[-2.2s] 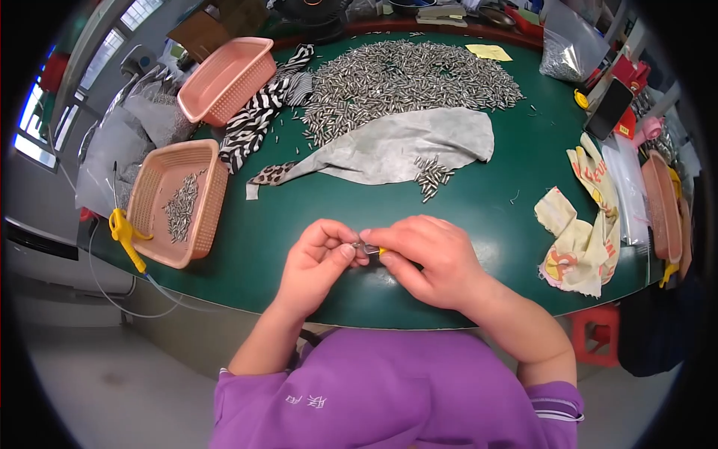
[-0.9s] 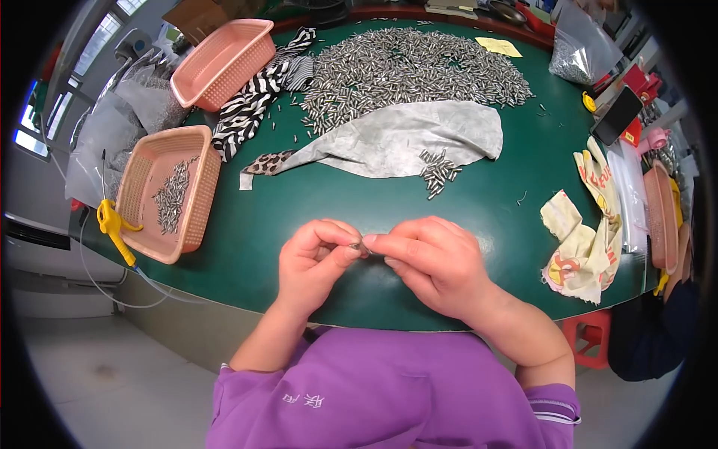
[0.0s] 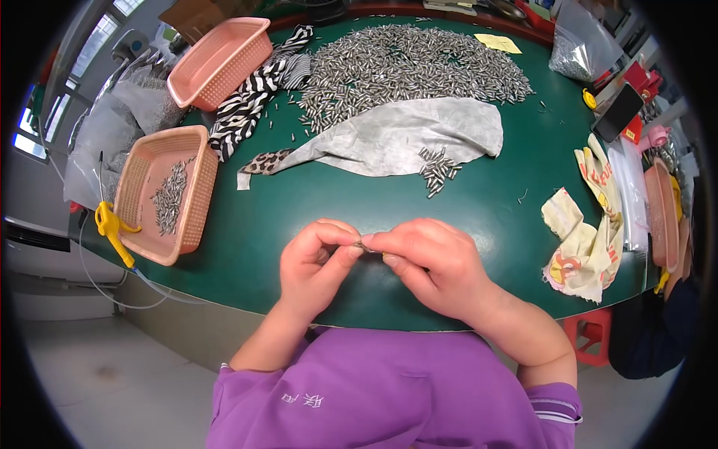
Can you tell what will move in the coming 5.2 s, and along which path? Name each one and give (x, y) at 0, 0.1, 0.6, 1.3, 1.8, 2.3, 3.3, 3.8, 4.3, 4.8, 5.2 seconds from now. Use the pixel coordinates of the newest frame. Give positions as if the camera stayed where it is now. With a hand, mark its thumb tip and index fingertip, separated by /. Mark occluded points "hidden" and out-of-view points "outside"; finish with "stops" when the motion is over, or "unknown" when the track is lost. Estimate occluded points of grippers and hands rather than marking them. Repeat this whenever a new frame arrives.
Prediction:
yellow utility knife: (383, 253) (382, 252) (384, 246) (419, 222) (377, 256) (404, 245) (414, 235) (408, 241) (402, 247) (395, 254) (415, 245)
small metal cylinder: (358, 244) (359, 243) (360, 248) (371, 258) (359, 250) (362, 253) (376, 264) (359, 252) (361, 261) (357, 256) (319, 235)
left hand: (358, 250)/(350, 243) (357, 250)/(351, 242) (358, 254)/(354, 246) (368, 262)/(367, 256) (355, 251)/(359, 246) (361, 257)/(365, 257) (372, 262)/(374, 264) (357, 253)/(356, 251) (358, 260)/(365, 262) (353, 257)/(363, 254) (314, 237)/(318, 236)
right hand: (391, 256)/(373, 242) (391, 256)/(373, 242) (396, 254)/(377, 234) (403, 241)/(383, 220) (390, 261)/(375, 244) (397, 260)/(372, 246) (398, 253)/(376, 236) (391, 264)/(372, 248) (398, 257)/(376, 237) (395, 261)/(377, 233) (392, 253)/(403, 242)

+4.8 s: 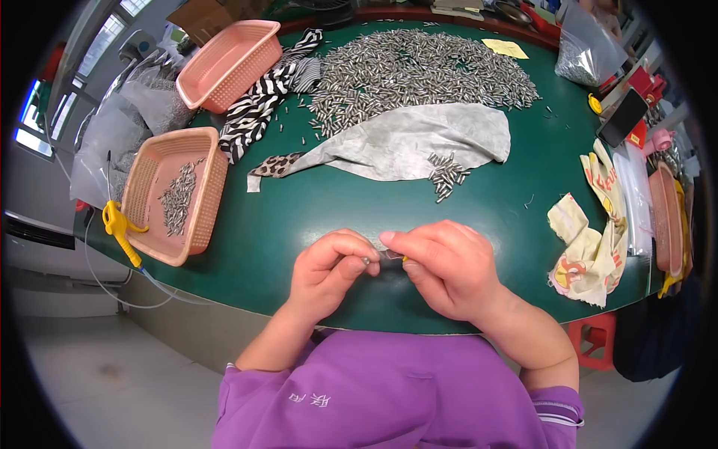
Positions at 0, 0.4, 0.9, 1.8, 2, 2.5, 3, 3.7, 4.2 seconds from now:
yellow utility knife: (404, 258) (423, 250) (392, 274) (391, 268) (416, 250) (414, 269) (429, 265) (399, 288) (388, 291)
small metal cylinder: (366, 260) (329, 240) hidden hidden hidden hidden hidden hidden hidden
small metal cylinder: hidden hidden hidden (400, 146) (370, 199) (375, 254) (395, 247) (362, 282) (360, 281)
left hand: (363, 261)/(371, 259) (324, 241)/(327, 240) (176, 177)/(178, 181) (396, 151)/(395, 142) (366, 203)/(364, 188) (378, 264)/(366, 209) (351, 265)/(351, 261) (365, 288)/(365, 270) (362, 289)/(359, 279)
right hand: (404, 265)/(386, 238) (400, 258)/(411, 247) (387, 280)/(385, 270) (386, 275)/(391, 262) (401, 251)/(398, 238) (404, 261)/(388, 254) (403, 255)/(404, 246) (370, 288)/(364, 277) (388, 296)/(372, 268)

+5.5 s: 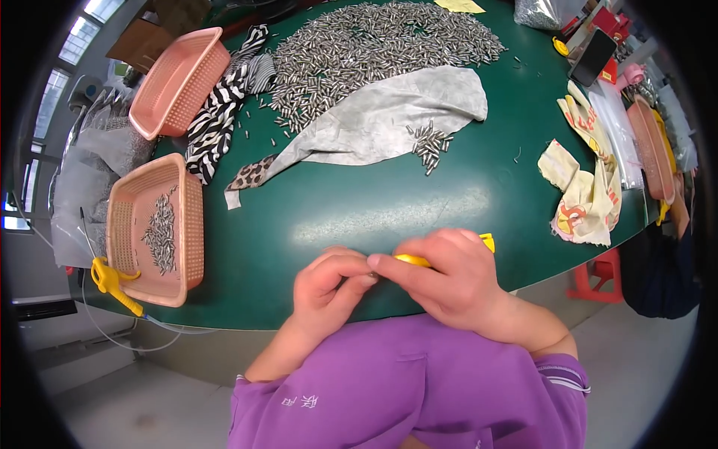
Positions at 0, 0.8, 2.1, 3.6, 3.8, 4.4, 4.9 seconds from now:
yellow utility knife: (413, 259) hidden hidden (426, 310) (429, 286) (437, 262) (443, 265)
small metal cylinder: (371, 275) (366, 271) (365, 276) (356, 272) (353, 267) hidden hidden
left hand: (370, 275)/(370, 270) (365, 272)/(369, 270) (363, 275)/(368, 279) (359, 271)/(364, 267) (355, 267)/(357, 262) (242, 236)/(235, 241) (287, 267)/(273, 266)
right hand: (402, 272)/(380, 260) (398, 281)/(376, 266) (400, 275)/(382, 258) (394, 302)/(396, 293) (393, 282)/(402, 275) (417, 251)/(420, 249) (417, 255)/(422, 251)

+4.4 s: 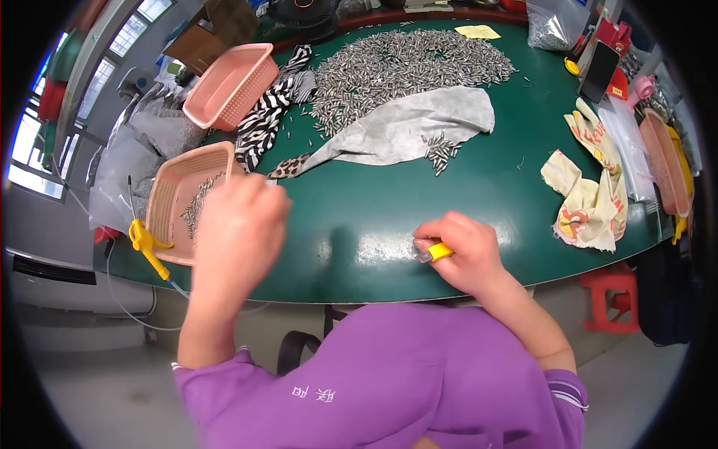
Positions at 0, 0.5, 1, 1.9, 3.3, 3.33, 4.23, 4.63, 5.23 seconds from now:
yellow utility knife: (439, 251) (443, 253) (432, 266) (424, 261) hidden hidden hidden (437, 245) (437, 243)
small metal cylinder: hidden hidden hidden (413, 156) (395, 259) (395, 259) (393, 256) (394, 256) (399, 261)
left hand: (273, 208)/(267, 210) (308, 250)/(296, 248) (182, 191)/(174, 174) (411, 161)/(407, 151) (389, 263)/(392, 253) (389, 262)/(392, 253) (388, 256)/(388, 250) (392, 258)/(392, 254) (396, 263)/(398, 259)
right hand: (421, 241)/(423, 238) (420, 243)/(423, 237) (416, 252)/(419, 249) (409, 256)/(416, 250) (422, 271)/(410, 254) (421, 271)/(410, 254) (417, 268)/(405, 251) (423, 261)/(406, 242) (423, 259)/(408, 241)

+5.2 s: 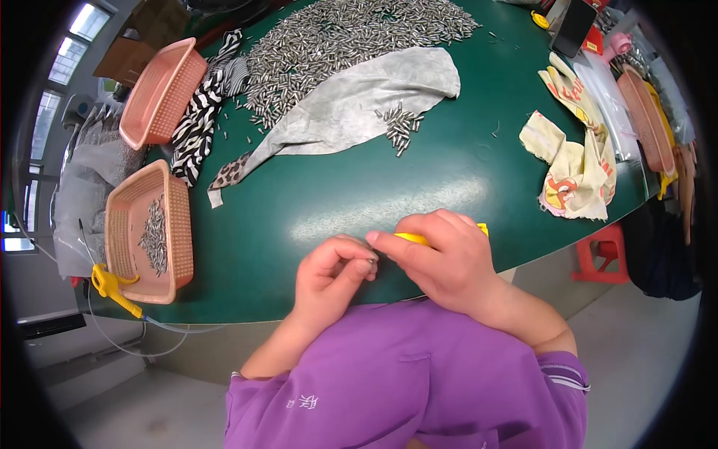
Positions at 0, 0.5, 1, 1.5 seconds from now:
left hand: (367, 264)/(369, 260) (352, 255)/(363, 255) stops
right hand: (398, 257)/(377, 242) (392, 269)/(374, 253) stops

